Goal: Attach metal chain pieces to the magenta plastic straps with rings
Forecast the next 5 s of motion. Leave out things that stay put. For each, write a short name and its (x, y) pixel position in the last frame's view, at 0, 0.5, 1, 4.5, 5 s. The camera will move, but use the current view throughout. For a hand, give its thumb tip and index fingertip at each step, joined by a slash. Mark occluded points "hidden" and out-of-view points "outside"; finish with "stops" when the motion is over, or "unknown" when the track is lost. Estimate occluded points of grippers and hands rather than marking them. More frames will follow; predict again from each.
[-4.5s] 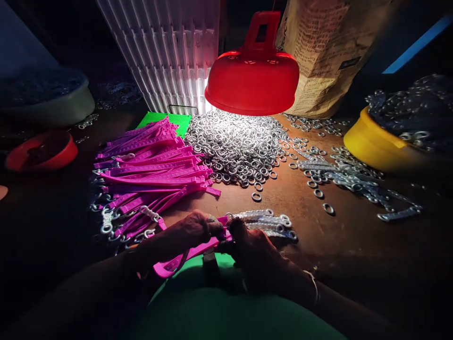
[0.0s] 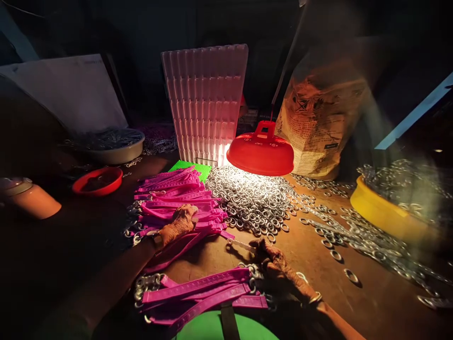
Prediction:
silver metal chain piece: hidden hidden (243, 242) (228, 229) (225, 231)

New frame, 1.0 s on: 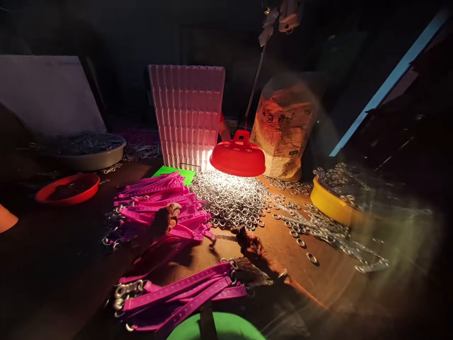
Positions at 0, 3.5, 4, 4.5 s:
silver metal chain piece: (225, 238) (211, 227) (208, 230) (205, 233)
right hand: (241, 241)/(233, 235) (213, 222)/(214, 226) unknown

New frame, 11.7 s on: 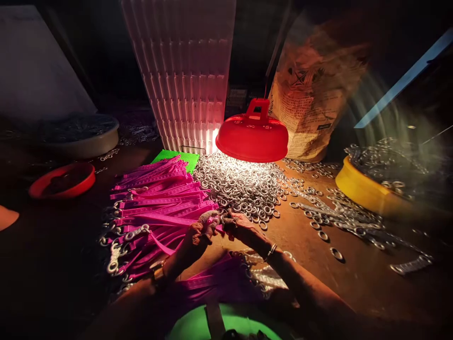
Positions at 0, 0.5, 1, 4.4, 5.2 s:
magenta plastic strap: hidden hidden (167, 253) (159, 293) (153, 299)

